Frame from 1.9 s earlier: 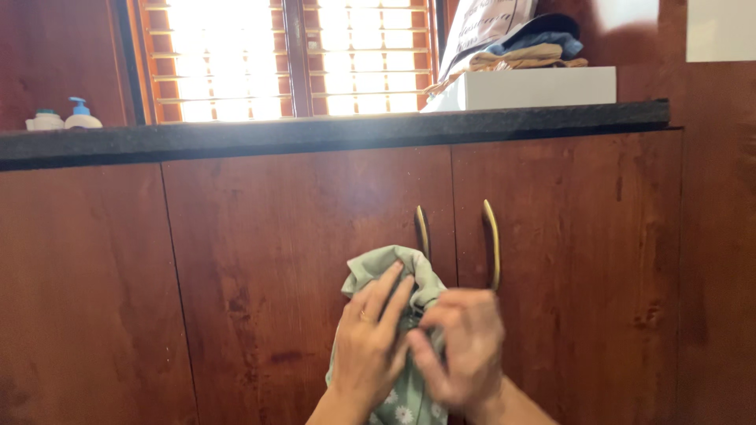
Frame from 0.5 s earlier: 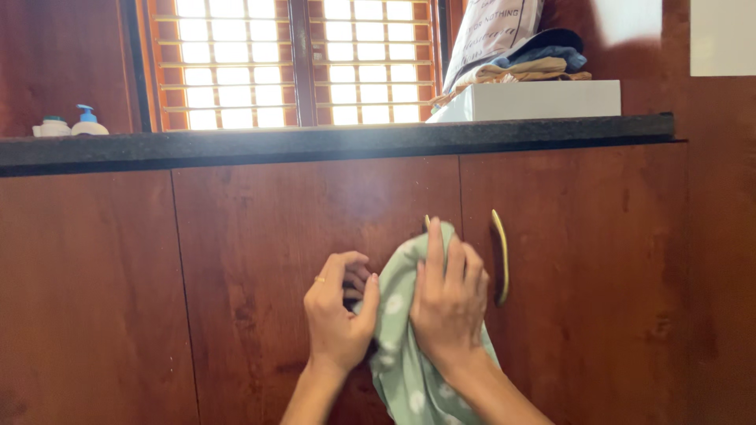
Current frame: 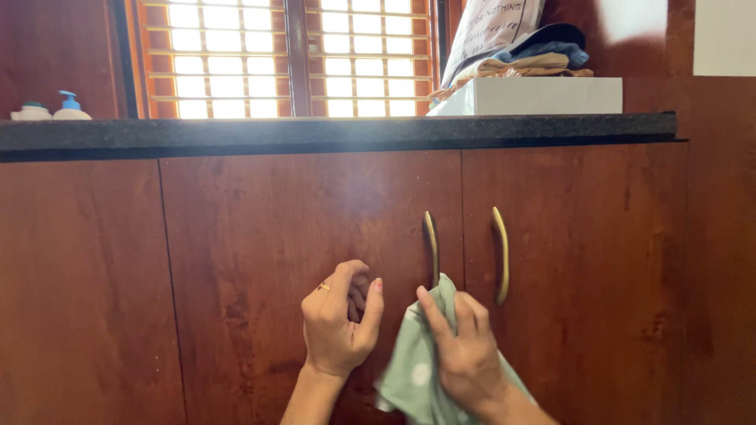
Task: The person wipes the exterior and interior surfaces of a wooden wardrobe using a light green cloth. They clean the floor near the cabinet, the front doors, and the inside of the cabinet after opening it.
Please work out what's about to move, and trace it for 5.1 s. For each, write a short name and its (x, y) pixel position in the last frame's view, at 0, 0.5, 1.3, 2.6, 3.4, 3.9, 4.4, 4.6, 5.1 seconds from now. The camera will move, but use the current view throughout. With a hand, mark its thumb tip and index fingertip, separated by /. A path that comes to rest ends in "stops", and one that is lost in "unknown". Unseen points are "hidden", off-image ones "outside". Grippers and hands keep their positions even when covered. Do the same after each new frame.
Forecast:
light green floral cloth: (435, 360) (475, 353) (471, 372) (428, 350) (438, 382) (380, 331) (335, 353) (331, 347) (233, 386)
left hand: (376, 280)/(367, 269) (373, 283)/(367, 280) (377, 285)/(370, 291) (378, 293)/(369, 300) (347, 291)/(347, 292) (242, 256)/(252, 259) (363, 316)/(334, 275) (377, 320)/(370, 278) (263, 333)/(215, 297)
right hand: (443, 319)/(429, 284) (456, 274)/(441, 255) (476, 297)/(460, 277) (411, 304)/(432, 263) (412, 377)/(441, 323) (340, 305)/(372, 243) (371, 288)/(356, 266) (383, 292)/(371, 280) (369, 321)/(360, 309)

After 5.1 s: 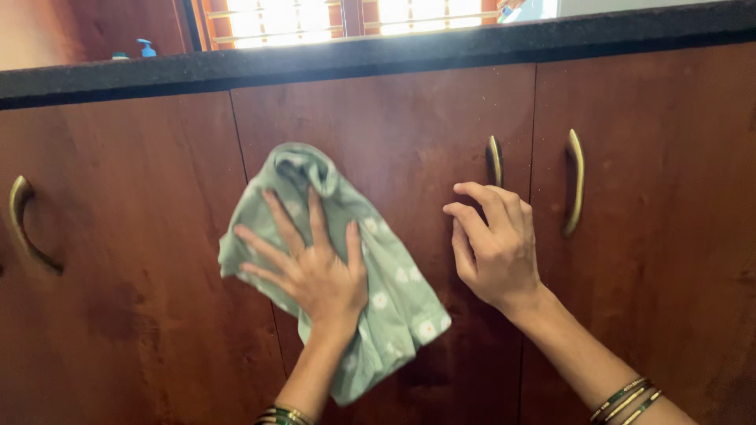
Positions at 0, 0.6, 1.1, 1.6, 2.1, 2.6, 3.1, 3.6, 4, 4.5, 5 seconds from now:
light green floral cloth: (333, 269) (302, 276) (311, 331) (395, 310) (429, 254) (417, 383) (441, 364) (439, 335) (417, 413) (373, 411) (328, 321)
left hand: (356, 229)/(315, 192) (334, 242)/(304, 199) (354, 303)/(336, 257) (450, 325)/(479, 281) (495, 246)/(484, 192) (481, 407)/(502, 381) (496, 373)/(508, 348) (497, 338)/(504, 310) outside/(484, 414) outside/(437, 408) (366, 291)/(343, 255)
right hand: (459, 223)/(451, 209) (463, 232)/(458, 219) (505, 223)/(524, 192) (529, 236)/(548, 206) (551, 239)/(581, 206) (542, 259)/(577, 221) (550, 269)/(580, 230) (544, 284)/(575, 246) (517, 315)/(541, 272) (475, 339)/(490, 297) (434, 356)/(441, 314)

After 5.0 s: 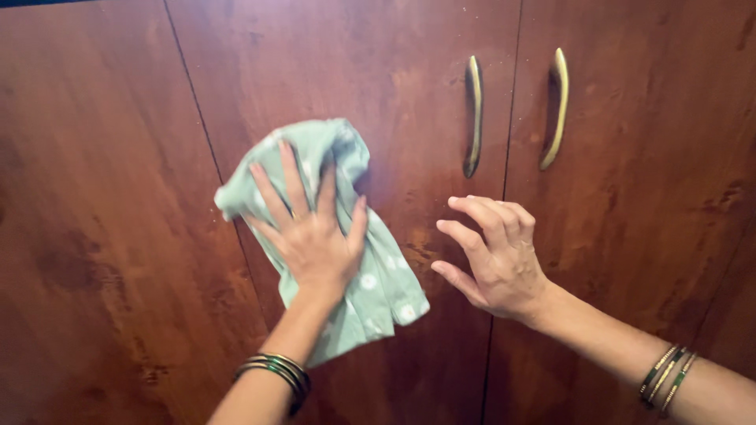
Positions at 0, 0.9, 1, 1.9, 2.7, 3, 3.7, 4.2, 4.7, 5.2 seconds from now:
light green floral cloth: (325, 236) (283, 279) (303, 319) (331, 380) (375, 343) (429, 296) (452, 291) (450, 357) (405, 360) (329, 292)
left hand: (364, 204)/(337, 168) (286, 226)/(232, 212) (296, 269)/(245, 262) (340, 333)/(298, 315) (416, 317)/(404, 301) (476, 281)/(469, 257) (486, 275)/(482, 257) (491, 339)/(485, 325) (424, 318)/(400, 305) (355, 256)/(320, 239)
right hand: (435, 263)/(445, 221) (401, 267)/(412, 219) (400, 268)/(408, 218) (410, 299)/(397, 267) (473, 268)/(468, 257) (503, 250)/(503, 240) (487, 255)/(495, 236) (473, 262)/(479, 243) (437, 295)/(440, 270) (397, 354)/(394, 337)

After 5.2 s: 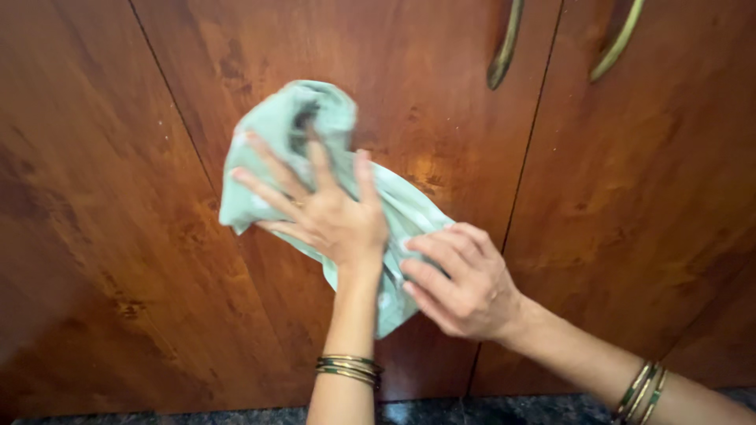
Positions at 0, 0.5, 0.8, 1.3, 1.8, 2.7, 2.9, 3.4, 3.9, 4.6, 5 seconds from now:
light green floral cloth: (331, 207) (342, 341) (306, 261) (337, 342) (401, 261) (446, 332) (429, 340) (488, 314) (498, 288) (486, 260) (391, 340)
left hand: (364, 164)/(320, 139) (318, 289)/(272, 300) (312, 228)/(272, 208) (321, 298)/(290, 288) (463, 239)/(454, 222) (502, 322)/(498, 307) (498, 334)/(498, 311) (489, 299)/(501, 283) (374, 284)/(358, 270) (277, 328)/(286, 335) (248, 336)/(263, 331)
right hand: (409, 282)/(407, 263) (389, 305)/(386, 285) (386, 303)/(383, 283) (386, 301)/(386, 277) (470, 184)/(463, 173) (494, 211)/(493, 203) (472, 282)/(477, 281) (470, 347)/(493, 283) (464, 290)/(481, 241) (448, 270)/(427, 235) (363, 336)/(322, 324)

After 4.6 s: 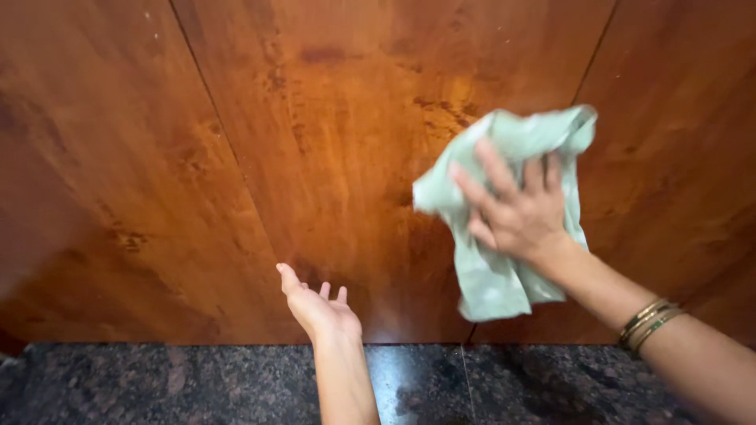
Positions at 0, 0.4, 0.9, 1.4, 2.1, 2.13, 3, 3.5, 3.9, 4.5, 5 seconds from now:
light green floral cloth: (510, 207) (400, 286) (293, 225) (308, 283) (334, 276) (335, 262) (452, 220) (487, 285) (491, 308) (375, 271) (335, 265)
left hand: (279, 269)/(287, 277) (249, 276)/(264, 273) (184, 287)/(214, 263) (204, 314)/(234, 301) (214, 303)/(224, 299) (215, 302)/(225, 299) (360, 260)/(293, 239) (371, 269)/(296, 247) (374, 271)/(299, 248) (348, 292)/(288, 256) (269, 320)/(248, 319)
right hand: (465, 216)/(447, 176) (370, 281)/(328, 267) (269, 227)/(240, 203) (283, 289)/(257, 263) (324, 272)/(285, 256) (322, 260)/(285, 242) (434, 224)/(420, 191) (480, 281)/(449, 272) (488, 301)/(452, 291) (362, 265)/(329, 258) (320, 273)/(286, 251)

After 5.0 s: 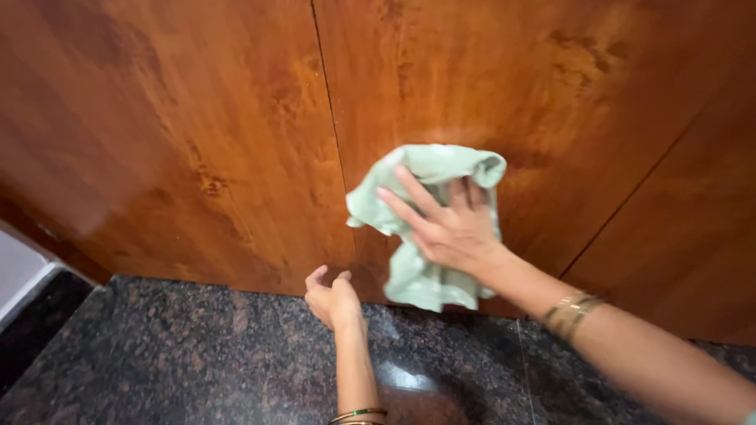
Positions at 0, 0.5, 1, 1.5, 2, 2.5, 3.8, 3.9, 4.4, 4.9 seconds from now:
light green floral cloth: (435, 222) (437, 300) (455, 300) (522, 251) (630, 255) (554, 322) (433, 322) (461, 322) (476, 323) (566, 290)
left hand: (346, 274)/(324, 270) (328, 279)/(315, 276) (340, 278)/(333, 276) (372, 272)/(369, 271) (381, 271)/(384, 272) (357, 285)/(359, 285) (337, 295)/(338, 294) (345, 293)/(345, 293) (379, 294)/(380, 295) (384, 298)/(384, 298)
right hand: (414, 230)/(386, 201) (420, 303)/(380, 282) (437, 298)/(403, 284) (506, 248)/(471, 232) (593, 255)/(572, 229) (541, 305)/(503, 308) (429, 323)/(402, 309) (454, 320)/(422, 304) (469, 327)/(436, 308) (555, 294)/(530, 271)

